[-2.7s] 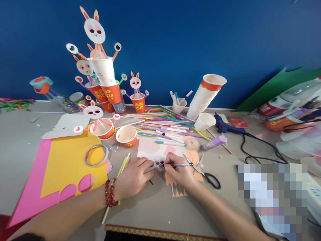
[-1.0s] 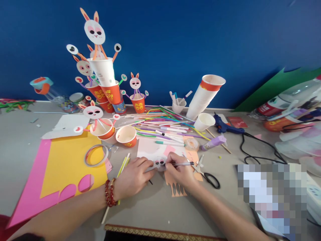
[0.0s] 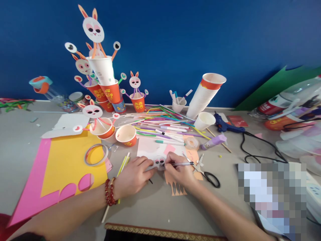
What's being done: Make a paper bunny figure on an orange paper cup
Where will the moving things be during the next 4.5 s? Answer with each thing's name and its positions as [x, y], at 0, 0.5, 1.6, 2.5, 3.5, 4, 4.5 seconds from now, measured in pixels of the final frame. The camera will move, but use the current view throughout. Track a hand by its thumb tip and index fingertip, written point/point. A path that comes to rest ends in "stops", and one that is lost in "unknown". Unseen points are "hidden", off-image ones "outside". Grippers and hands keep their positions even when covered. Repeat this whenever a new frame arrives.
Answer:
black pen with clear barrel: [179, 164] [178, 164] [178, 164] [180, 163] [193, 179] [196, 184] [205, 194]
black pen cap: [151, 181] [151, 181] [151, 181] [151, 181] [165, 174] [169, 178] [175, 178]
left hand: [148, 177]/[157, 171] [148, 178]/[156, 171] [148, 177]/[156, 171] [148, 177]/[156, 171] [161, 174]/[161, 178] [166, 181]/[164, 182] [185, 195]/[180, 170]
right hand: [168, 164]/[169, 168] [167, 164]/[168, 167] [168, 164]/[169, 168] [169, 162]/[171, 166] [177, 177]/[175, 182] [180, 183]/[179, 191] [188, 184]/[170, 191]

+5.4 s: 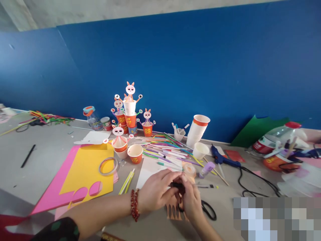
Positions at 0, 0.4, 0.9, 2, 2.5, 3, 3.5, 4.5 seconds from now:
black pen with clear barrel: [197, 186] [167, 158] [168, 160] [168, 160] [168, 160] [168, 160] [168, 160] hidden
black pen cap: [176, 185] [157, 160] [160, 158] [160, 158] [160, 158] [160, 158] [160, 158] hidden
left hand: [177, 191]/[184, 175] [155, 164]/[160, 162] [158, 159]/[163, 159] [115, 154]/[110, 154] [134, 169]/[132, 172] [149, 183]/[147, 185] [153, 176]/[152, 178] [161, 171]/[161, 173]
right hand: [181, 175]/[173, 180] [192, 167]/[187, 166] [223, 169]/[220, 167] [208, 184]/[203, 179] [198, 175]/[195, 176] [178, 154]/[179, 151] [180, 150]/[179, 151] [170, 165]/[169, 169]

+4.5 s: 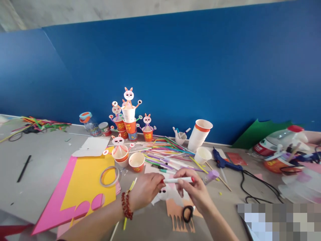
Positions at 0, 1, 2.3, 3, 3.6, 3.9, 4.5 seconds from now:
white marker with red end: [179, 180] [216, 202] [214, 210] [207, 217] [204, 219] stops
red marker cap: [162, 181] [154, 176] stops
orange bunny cup with pink-red straw arms: [121, 154] [121, 154] [132, 170] [170, 209] [171, 212] stops
left hand: [165, 185]/[164, 185] [147, 184]/[148, 181] [135, 175]/[131, 156] [177, 228]/[170, 191] [181, 234]/[173, 191] [181, 233]/[172, 191] [184, 233]/[175, 192]
right hand: [174, 179]/[173, 182] [197, 189]/[195, 200] [201, 196]/[193, 199] [190, 200]/[188, 197] [189, 198]/[186, 198] [189, 198]/[185, 199] [187, 198]/[184, 198]

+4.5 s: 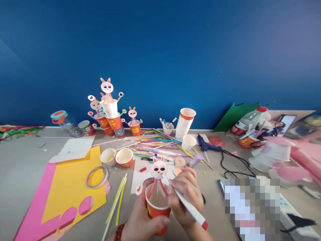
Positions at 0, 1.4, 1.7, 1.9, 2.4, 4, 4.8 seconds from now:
white marker with red end: [186, 203] [187, 202] [192, 209] [184, 208] [181, 207] [181, 204] [194, 213]
right hand: [173, 186]/[170, 187] [175, 185]/[172, 188] [177, 189]/[173, 188] [172, 190]/[168, 191] [169, 188]/[165, 190] [169, 188]/[165, 189] [179, 195]/[177, 191]

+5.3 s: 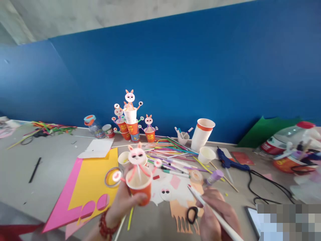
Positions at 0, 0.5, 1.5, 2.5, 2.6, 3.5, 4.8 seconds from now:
white marker with red end: [216, 215] [212, 210] [206, 206] [152, 136] [151, 136] [182, 213] [208, 214]
orange bunny cup with pink-red straw arms: [139, 184] [120, 151] [123, 156] stops
orange bunny cup with purple straw arms: [150, 135] [150, 135] [150, 135] [148, 134] [149, 134] [160, 209] [167, 228]
left hand: [144, 193]/[134, 164] [124, 154]/[117, 142] [107, 158]/[108, 146] [143, 198]/[148, 200] [143, 199]/[147, 200] [159, 218]/[154, 167] [157, 240]/[166, 191]
right hand: [206, 204]/[203, 199] [200, 201]/[198, 197] [194, 196]/[191, 194] [152, 143]/[147, 131] [152, 142]/[146, 131] [172, 204]/[166, 202] [192, 204]/[184, 202]

